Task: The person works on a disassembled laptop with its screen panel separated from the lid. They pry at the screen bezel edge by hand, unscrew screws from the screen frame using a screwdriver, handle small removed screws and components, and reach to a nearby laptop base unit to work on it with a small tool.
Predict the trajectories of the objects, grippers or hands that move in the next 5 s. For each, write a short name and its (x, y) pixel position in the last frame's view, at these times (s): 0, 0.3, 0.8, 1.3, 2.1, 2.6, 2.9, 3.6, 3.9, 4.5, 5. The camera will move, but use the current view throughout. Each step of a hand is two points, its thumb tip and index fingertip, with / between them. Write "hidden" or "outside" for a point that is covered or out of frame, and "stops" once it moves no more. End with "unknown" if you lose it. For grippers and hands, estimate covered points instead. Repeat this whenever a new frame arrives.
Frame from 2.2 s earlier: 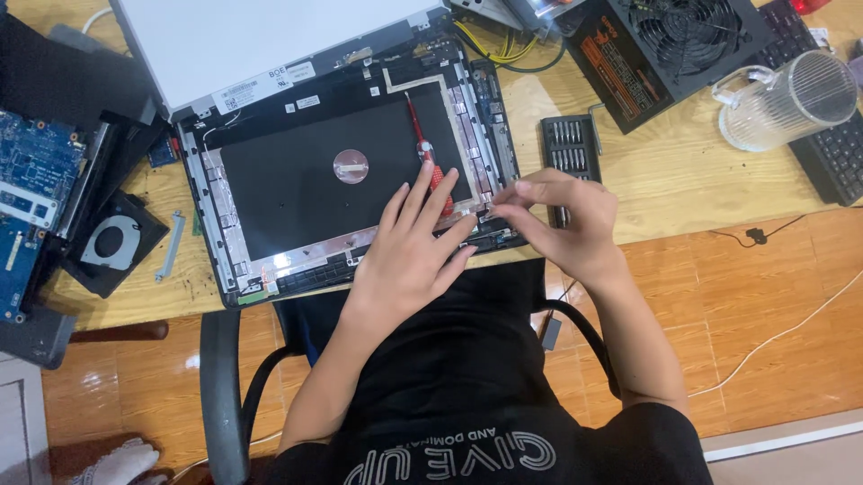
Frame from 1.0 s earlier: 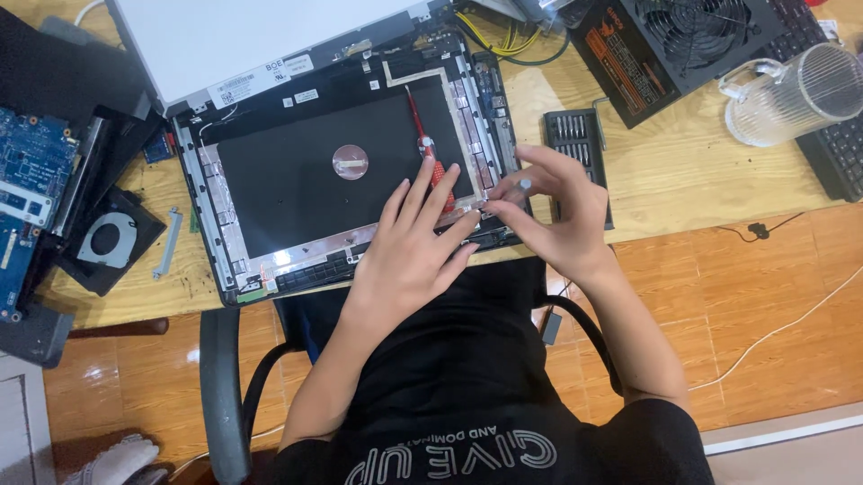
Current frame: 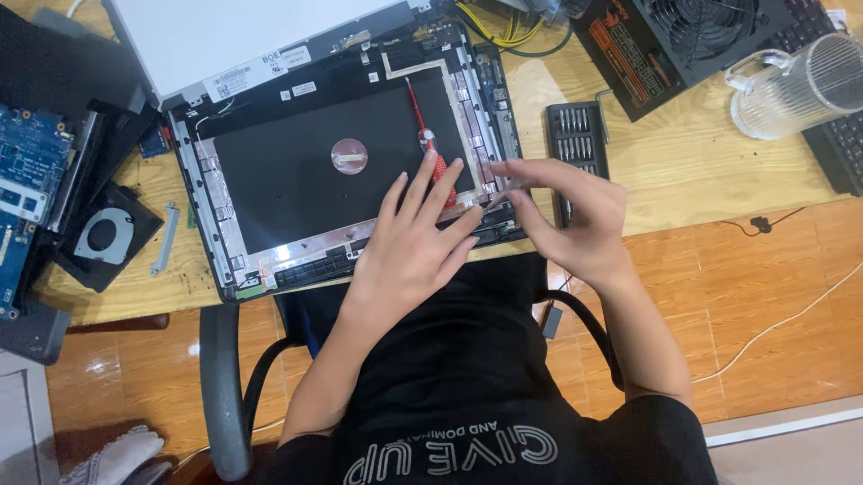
silver precision screwdriver: (506, 193) (502, 196) (498, 200) (498, 196) (494, 202) (502, 199) (498, 208) (499, 210) (516, 200) (501, 200) (525, 189)
right hand: (507, 192)/(513, 164) (506, 194)/(508, 166) (505, 193)/(505, 163) (505, 193)/(502, 159) (503, 204)/(502, 180) (502, 200)/(517, 181) (497, 213)/(509, 198) (493, 214)/(516, 198) (491, 201)/(511, 175) (499, 210)/(503, 189) (506, 199)/(525, 178)

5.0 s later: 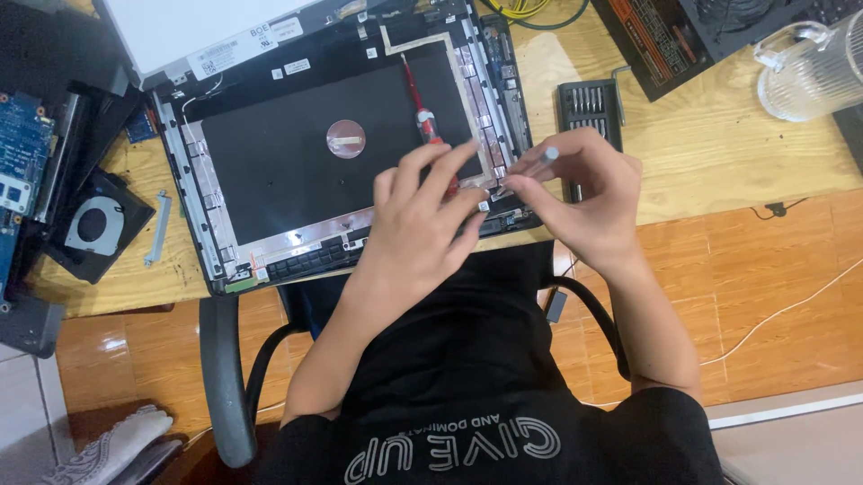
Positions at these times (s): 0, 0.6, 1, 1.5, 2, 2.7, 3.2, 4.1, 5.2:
silver precision screwdriver: (533, 168) (542, 160) (532, 162) (532, 162) (528, 164) (523, 172) (523, 173) (525, 167) (505, 178)
right hand: (513, 179)/(534, 157) (518, 171)/(543, 150) (514, 174)/(540, 151) (513, 174)/(539, 151) (509, 177)/(534, 152) (503, 181)/(531, 158) (502, 181)/(529, 161) (504, 179)/(545, 130) (503, 192)/(519, 159)

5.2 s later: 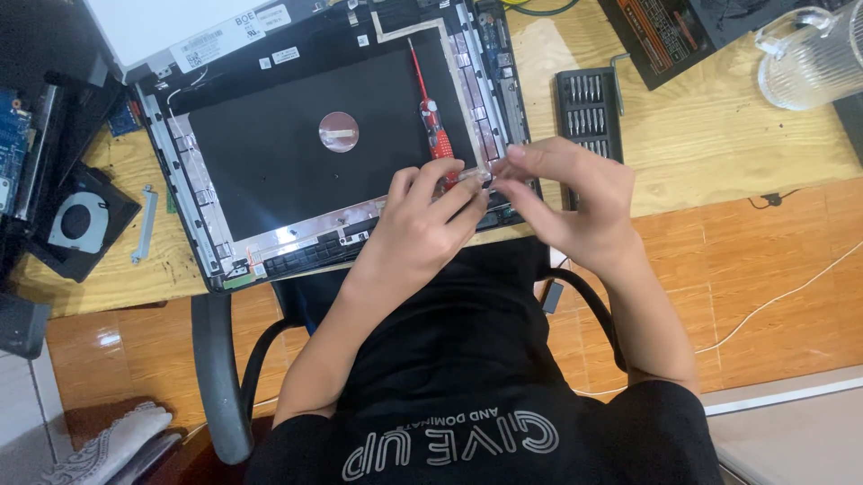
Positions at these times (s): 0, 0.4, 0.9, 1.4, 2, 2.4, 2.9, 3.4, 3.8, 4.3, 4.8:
right hand: (501, 183)/(518, 148) (504, 174)/(521, 148) (509, 169)/(528, 143) (502, 178)/(518, 150) (505, 180)/(516, 158) (505, 181)/(522, 158) (497, 187)/(519, 170) (490, 182)/(519, 163) (489, 191)/(516, 177) (495, 179)/(517, 165) (493, 181)/(525, 161)

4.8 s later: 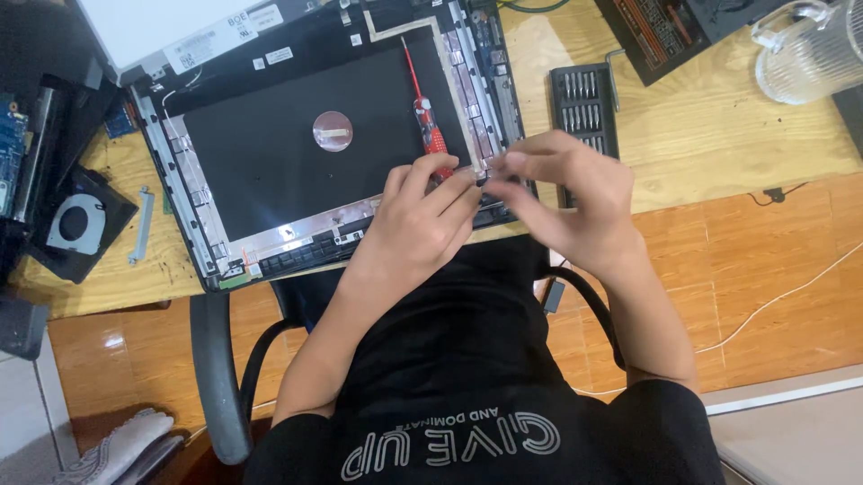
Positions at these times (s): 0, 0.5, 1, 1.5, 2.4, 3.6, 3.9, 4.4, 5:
silver precision screwdriver: (498, 172) (487, 187) (503, 170) (539, 155) (233, 179) (264, 205) (261, 205) (261, 198) (261, 195)
left hand: (470, 221)/(475, 193) (473, 218)/(476, 190) (474, 217)/(477, 189) (473, 215)/(472, 185) (451, 255)/(451, 227) (352, 278)/(329, 263) (349, 276)/(329, 265) (289, 249)/(258, 234) (287, 243)/(270, 234)
right hand: (487, 177)/(518, 157) (489, 196)/(510, 177) (499, 179)/(498, 134) (522, 160)/(540, 134) (230, 186)/(214, 148) (257, 203)/(245, 179) (255, 206)/(242, 179) (251, 194)/(243, 166) (250, 191)/(243, 165)

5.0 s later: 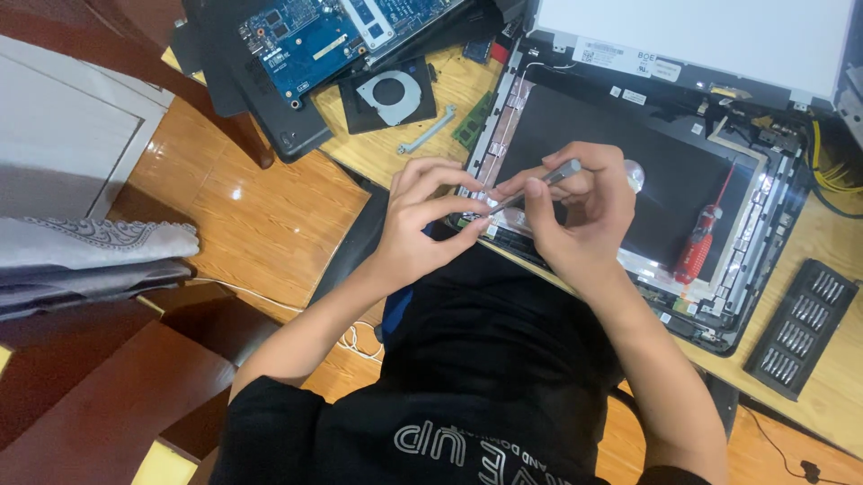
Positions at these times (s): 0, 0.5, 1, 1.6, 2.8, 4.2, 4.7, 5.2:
silver precision screwdriver: (538, 186) (535, 188) (531, 191) (527, 195) (515, 199) (510, 197) (501, 194) (498, 195)
left hand: (484, 223)/(484, 209) (483, 222)/(479, 214) (482, 222)/(480, 211) (468, 242)/(467, 223) stops
right hand: (531, 176)/(554, 159) (528, 177)/(551, 162) (522, 183)/(543, 164) (516, 184)/(535, 167) (504, 192)/(523, 171) (499, 200)/(525, 169) (499, 200)/(511, 170) (493, 202)/(510, 173)

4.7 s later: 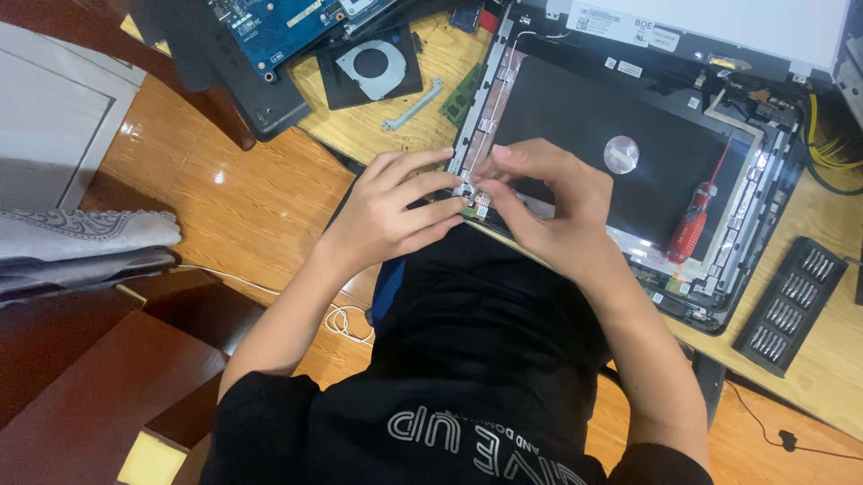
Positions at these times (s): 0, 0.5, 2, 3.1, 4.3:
silver precision screwdriver: (489, 175) (487, 177) (481, 186) (478, 188) (476, 193)
right hand: (488, 182)/(500, 149) (481, 184)/(499, 152) (476, 198)/(503, 176) (469, 202)/(486, 169) (473, 203)/(488, 178)

